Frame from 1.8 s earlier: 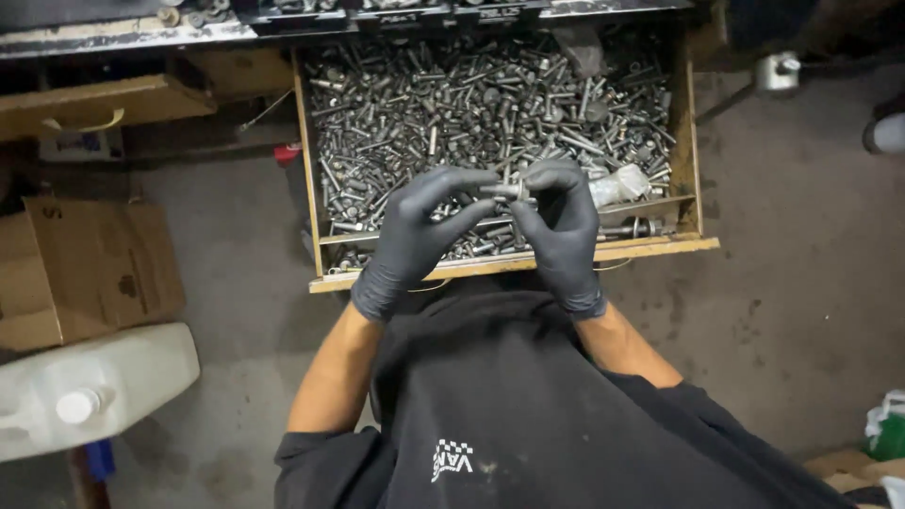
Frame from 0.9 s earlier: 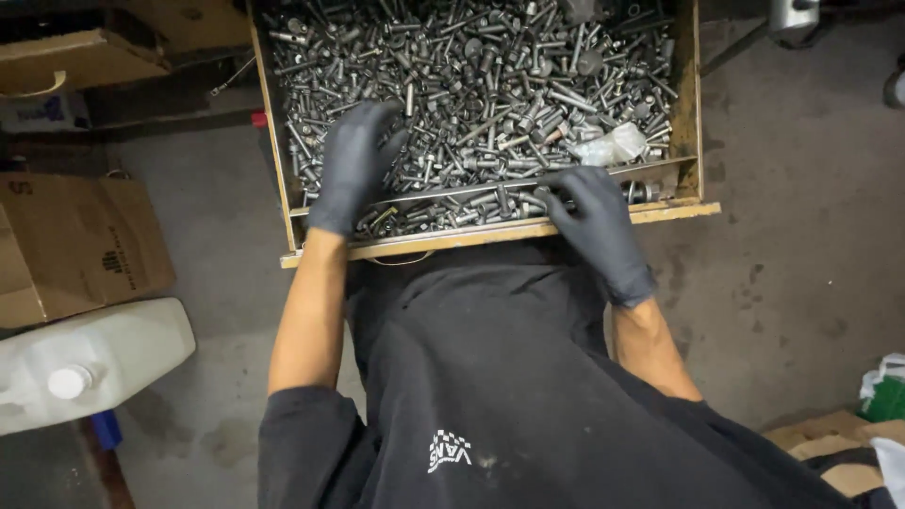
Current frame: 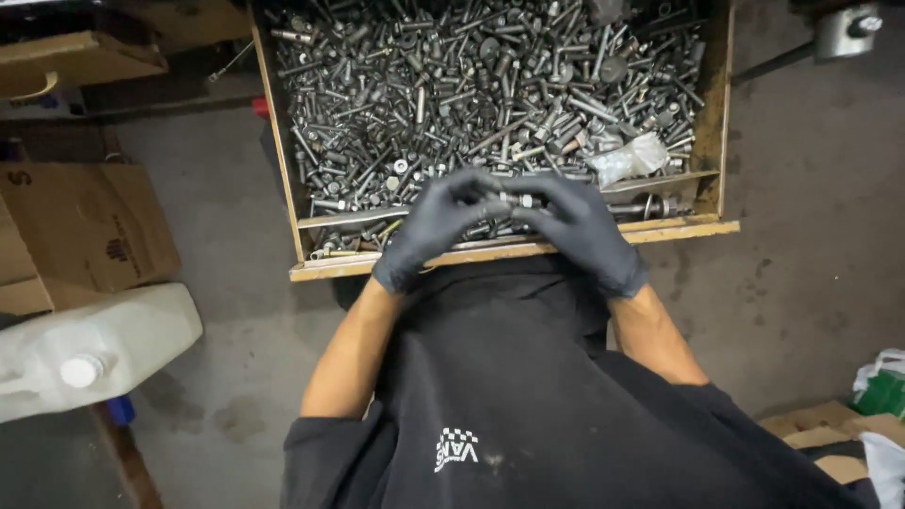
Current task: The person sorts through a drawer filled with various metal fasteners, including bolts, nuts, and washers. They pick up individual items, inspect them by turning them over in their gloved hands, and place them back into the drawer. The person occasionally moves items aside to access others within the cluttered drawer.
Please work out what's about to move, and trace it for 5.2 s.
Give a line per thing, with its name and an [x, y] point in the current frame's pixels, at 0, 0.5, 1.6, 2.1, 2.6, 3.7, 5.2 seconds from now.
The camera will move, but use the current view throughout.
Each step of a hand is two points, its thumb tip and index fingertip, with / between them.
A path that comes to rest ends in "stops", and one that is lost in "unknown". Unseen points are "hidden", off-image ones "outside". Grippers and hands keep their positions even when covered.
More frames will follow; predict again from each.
dark steel hex bolt: [529, 201] hidden hidden hidden hidden [536, 210] [523, 218]
brass-coloured bolt with washer: hidden hidden [551, 150] [564, 167] [576, 183] [510, 181] [499, 202]
left hand: [509, 210]/[504, 185] [445, 156]/[449, 136] [557, 174]/[564, 133] [568, 193]/[590, 168] [565, 197]/[590, 171] [526, 221]/[528, 199] [516, 242]/[514, 221]
right hand: [504, 210]/[501, 179] [587, 201]/[591, 194] [634, 201]/[635, 190] [627, 211]/[627, 198] [609, 210]/[617, 198] [550, 208]/[541, 183] [530, 210]/[527, 197]

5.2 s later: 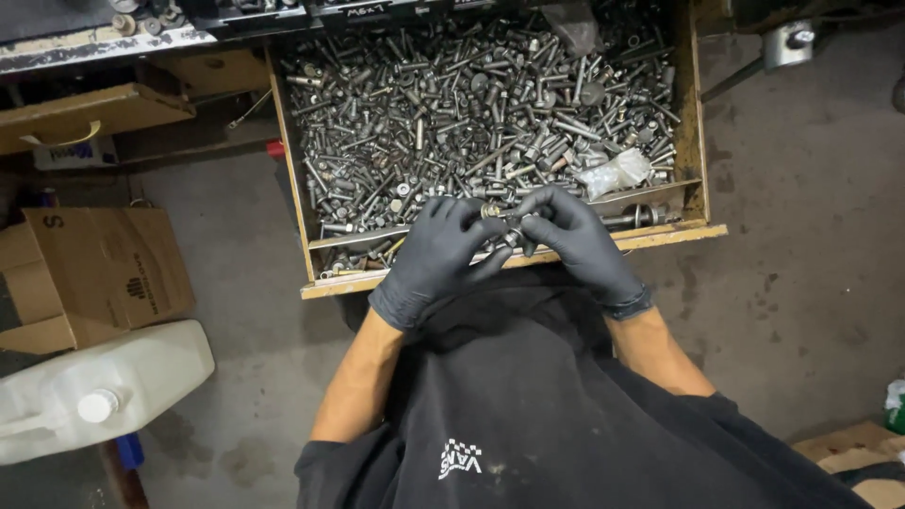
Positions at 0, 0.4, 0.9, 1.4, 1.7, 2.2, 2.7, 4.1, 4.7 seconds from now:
dark steel hex bolt: [515, 226] [471, 226] [447, 233] [443, 231] [440, 228] [431, 231] [428, 236] [411, 244] [382, 245]
brass-coloured bolt with washer: [491, 211] hidden hidden hidden hidden hidden hidden [382, 213] [354, 221]
left hand: [509, 248]/[505, 226] [464, 231]/[454, 231] [432, 236]/[428, 233] [425, 234]/[422, 227] [421, 231]/[416, 225] [432, 235]/[407, 241] [433, 238]/[406, 234] [422, 259]/[398, 229] [387, 251]/[360, 260]
right hand: [522, 220]/[518, 209] [486, 242]/[490, 230] [460, 227]/[444, 196] [455, 240]/[441, 194] [451, 240]/[435, 198] [448, 224]/[419, 215] [441, 220]/[418, 229] [420, 228]/[408, 242] [386, 238]/[376, 248]

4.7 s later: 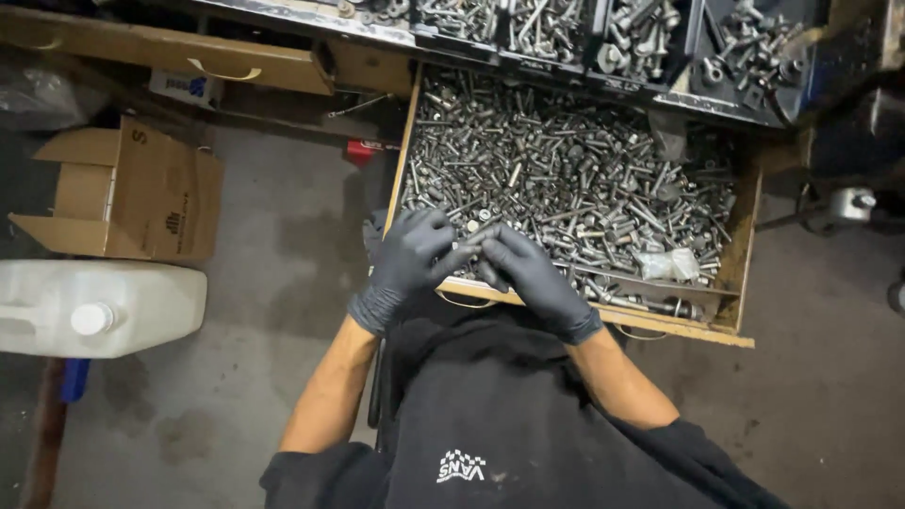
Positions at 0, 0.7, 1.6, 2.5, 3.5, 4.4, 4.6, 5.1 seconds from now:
dark steel hex bolt: [474, 246] [471, 219] hidden [603, 222] hidden hidden hidden hidden
brass-coloured bolt with washer: [456, 218] [425, 216] [338, 40] [517, 167] hidden hidden hidden hidden
left hand: [476, 252]/[445, 254] [434, 216]/[426, 221] [358, 42]/[345, 43] [516, 191]/[520, 131] [646, 52]/[640, 48] [481, 177]/[480, 170] [488, 192]/[488, 174] [504, 259]/[505, 252]
right hand: [484, 240]/[469, 246] [473, 223]/[461, 221] [362, 54]/[344, 11] [590, 234]/[588, 209] [580, 264]/[578, 254] [559, 234]/[552, 222] [562, 227]/[553, 214] [558, 226]/[548, 214]

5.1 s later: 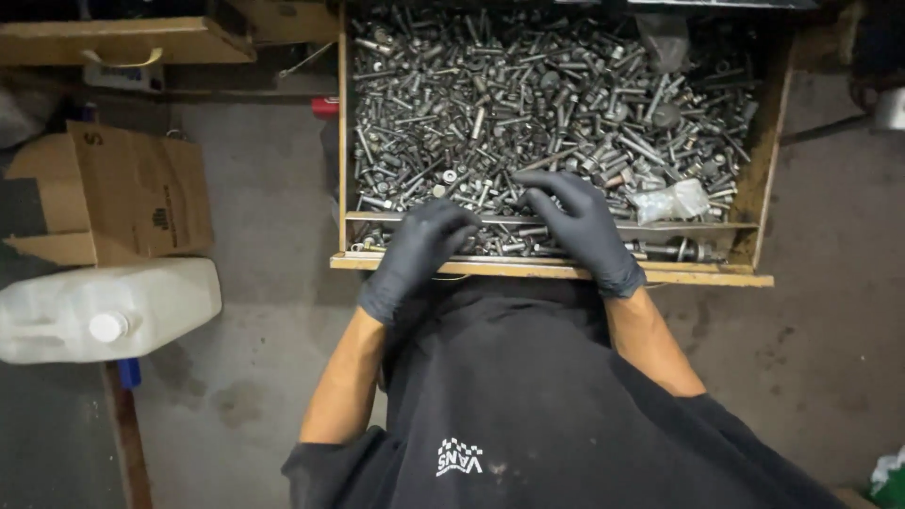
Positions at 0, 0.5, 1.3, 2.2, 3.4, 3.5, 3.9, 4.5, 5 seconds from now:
dark steel hex bolt: hidden hidden hidden hidden [519, 255] [516, 257] [508, 201] hidden hidden
left hand: [477, 228]/[477, 221] [426, 95]/[435, 100] unknown
right hand: [526, 190]/[514, 177] [542, 195]/[526, 181] [528, 191]/[514, 177] [500, 179]/[482, 164] [493, 265]/[510, 242] [500, 269]/[512, 247] [547, 192]/[528, 181] [595, 141]/[570, 134] [586, 148]/[557, 139]

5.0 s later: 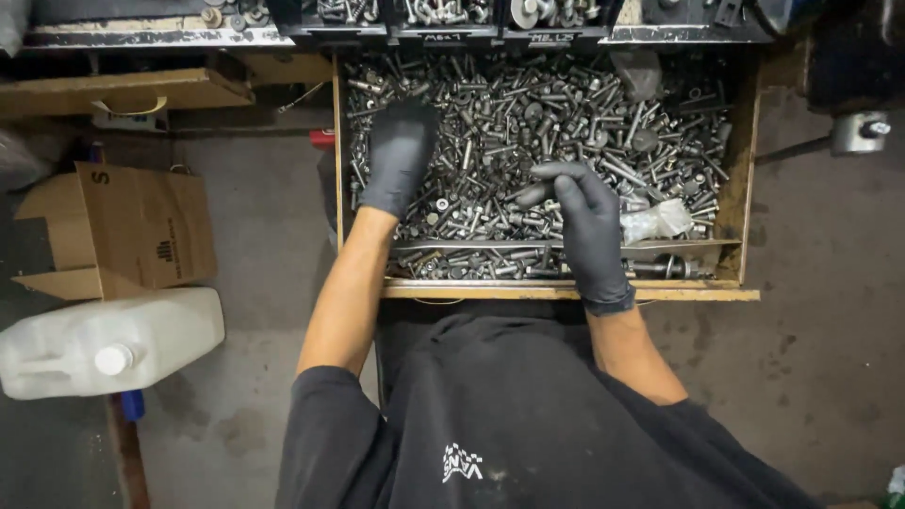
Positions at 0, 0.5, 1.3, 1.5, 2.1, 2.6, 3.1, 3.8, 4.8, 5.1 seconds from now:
dark steel hex bolt: hidden [489, 224] hidden hidden [487, 238] hidden hidden [531, 219] hidden hidden
left hand: [434, 122]/[434, 120] [485, 242]/[472, 210] [426, 127]/[428, 128] [428, 146]/[429, 121] [455, 234]/[445, 167] [441, 123]/[426, 126] [442, 105]/[458, 85] [469, 136]/[468, 121] [439, 185]/[442, 165] [484, 159]/[475, 148]
right hand: [563, 176]/[536, 169] [476, 240]/[474, 210] [509, 242]/[502, 236] [518, 238]/[505, 228] [490, 245]/[490, 230] [527, 240]/[519, 231] [536, 238]/[528, 228] [536, 225]/[527, 210] [545, 264]/[542, 258] [563, 227]/[558, 219]

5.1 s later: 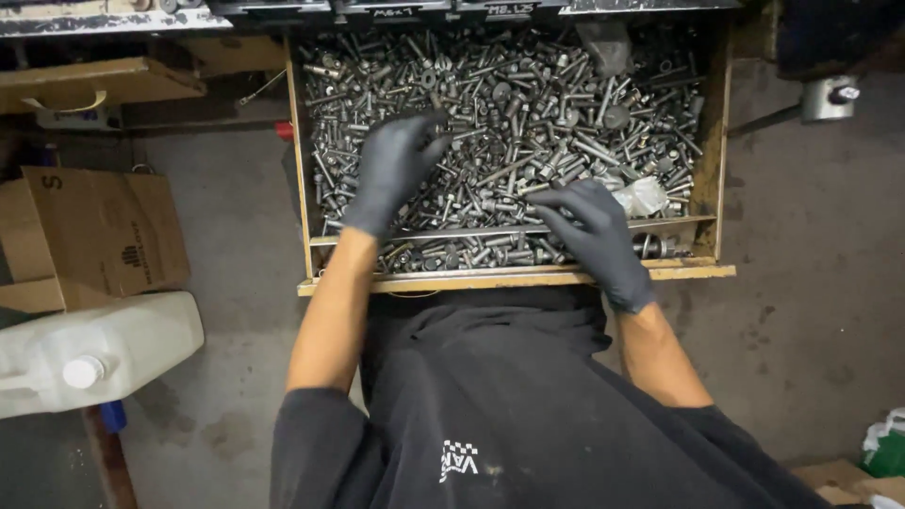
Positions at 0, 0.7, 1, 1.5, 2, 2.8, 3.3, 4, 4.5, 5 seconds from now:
dark steel hex bolt: hidden hidden [489, 179] [506, 213] hidden hidden hidden [477, 247] [502, 224] hidden
long thin steel bolt: hidden [491, 102] [465, 178] [453, 228] hidden hidden hidden hidden hidden hidden
thick brownish bolt: hidden hidden hidden hidden hidden hidden [391, 101] [454, 226] hidden hidden
left hand: [453, 142]/[444, 131] [480, 107]/[477, 95] [469, 195]/[463, 170] [446, 249]/[431, 224] unknown
right hand: [535, 210]/[529, 202] [545, 179]/[550, 152] [487, 183]/[484, 169] [484, 217]/[494, 194] [535, 158]/[534, 126] [537, 168]/[528, 155] [531, 172]/[526, 144] [473, 244]/[481, 216] [506, 228]/[501, 216] [521, 222]/[495, 209]

